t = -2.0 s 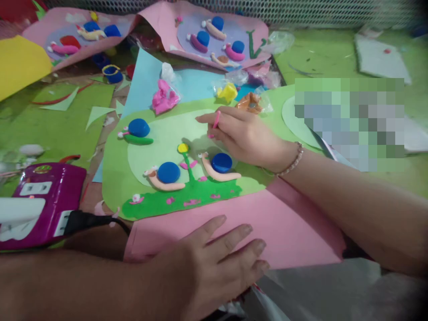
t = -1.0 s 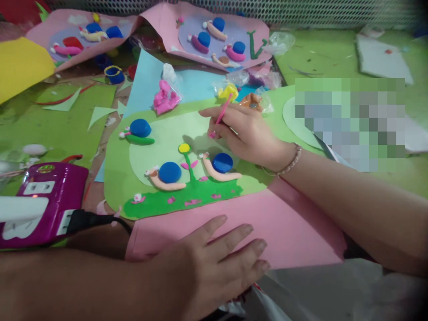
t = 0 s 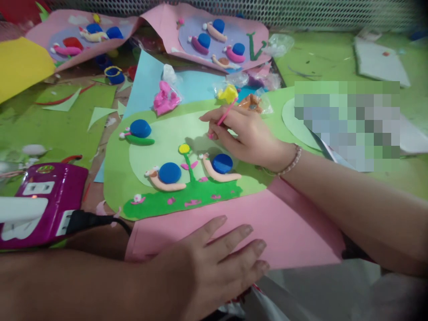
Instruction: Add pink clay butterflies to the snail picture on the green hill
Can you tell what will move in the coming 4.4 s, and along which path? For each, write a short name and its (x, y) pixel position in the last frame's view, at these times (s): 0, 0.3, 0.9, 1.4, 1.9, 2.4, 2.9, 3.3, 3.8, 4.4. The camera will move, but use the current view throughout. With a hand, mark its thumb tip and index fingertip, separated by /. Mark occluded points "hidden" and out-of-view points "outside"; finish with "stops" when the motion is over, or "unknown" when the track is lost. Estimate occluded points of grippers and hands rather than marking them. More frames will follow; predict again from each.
thin pink sculpting tool: (223, 118) (232, 104) (244, 135) (243, 138) (245, 134) (248, 130) (242, 98) (236, 99) (232, 103) (233, 105)
right hand: (215, 125)/(200, 125) (218, 118)/(207, 120) (225, 125)/(213, 136) (222, 129)/(211, 139) unknown

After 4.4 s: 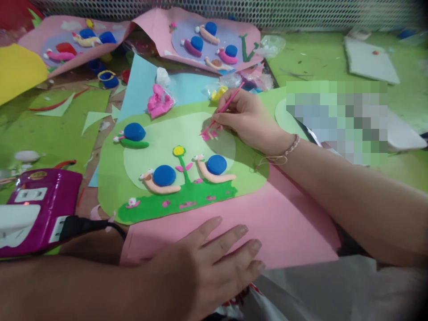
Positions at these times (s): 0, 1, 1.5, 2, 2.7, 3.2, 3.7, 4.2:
thin pink sculpting tool: (225, 106) (227, 107) (229, 104) (242, 134) (238, 140) (240, 133) stops
right hand: (210, 118)/(222, 112) (216, 121)/(222, 111) (212, 121)/(224, 112) (217, 140)/(228, 141) (211, 141)/(224, 141) (213, 139)/(223, 135) (213, 143)/(220, 136) (212, 142)/(220, 136)

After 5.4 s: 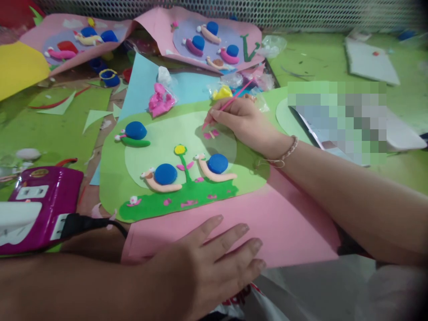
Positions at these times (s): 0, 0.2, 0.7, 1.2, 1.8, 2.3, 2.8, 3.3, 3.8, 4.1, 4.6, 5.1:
thin pink sculpting tool: (231, 101) (229, 101) (227, 102) (226, 105) (226, 109) (222, 110) (216, 118) stops
right hand: (211, 113)/(211, 126) (210, 117)/(211, 129) (210, 120)/(212, 136) (209, 120)/(215, 132) (205, 125)/(211, 133) (207, 124)/(211, 135) (205, 128)/(206, 138) (204, 127)/(205, 138) (206, 125)/(208, 137) stops

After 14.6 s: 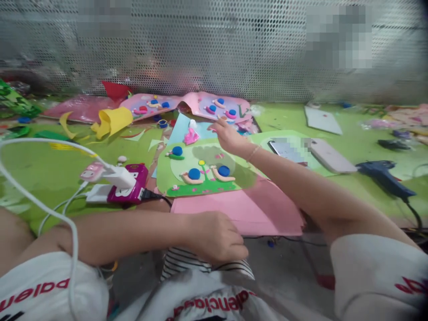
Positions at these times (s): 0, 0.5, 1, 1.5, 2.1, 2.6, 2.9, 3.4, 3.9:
thin pink sculpting tool: (236, 143) (243, 144) (252, 145) (263, 165) (224, 161) (224, 162) (225, 161) (256, 170) (264, 174)
small bag of white clay: (193, 124) (191, 122) (229, 170) (236, 189) (239, 207) (239, 205) (238, 205) (230, 186) (229, 190)
left hand: (238, 254)/(230, 252) (233, 248)/(231, 248) (237, 196)/(236, 182) (242, 196)/(237, 199) (241, 214)/(238, 215) (241, 212)/(239, 213) (241, 212)/(237, 214) (236, 188)/(227, 202) (236, 193)/(229, 203)
right hand: (218, 132)/(205, 132) (191, 128)/(189, 124) (236, 153)/(235, 156) (244, 174)/(243, 177) (226, 159)/(216, 157) (227, 159)/(216, 156) (227, 159)/(216, 156) (238, 174)/(234, 177) (243, 182)/(241, 187)

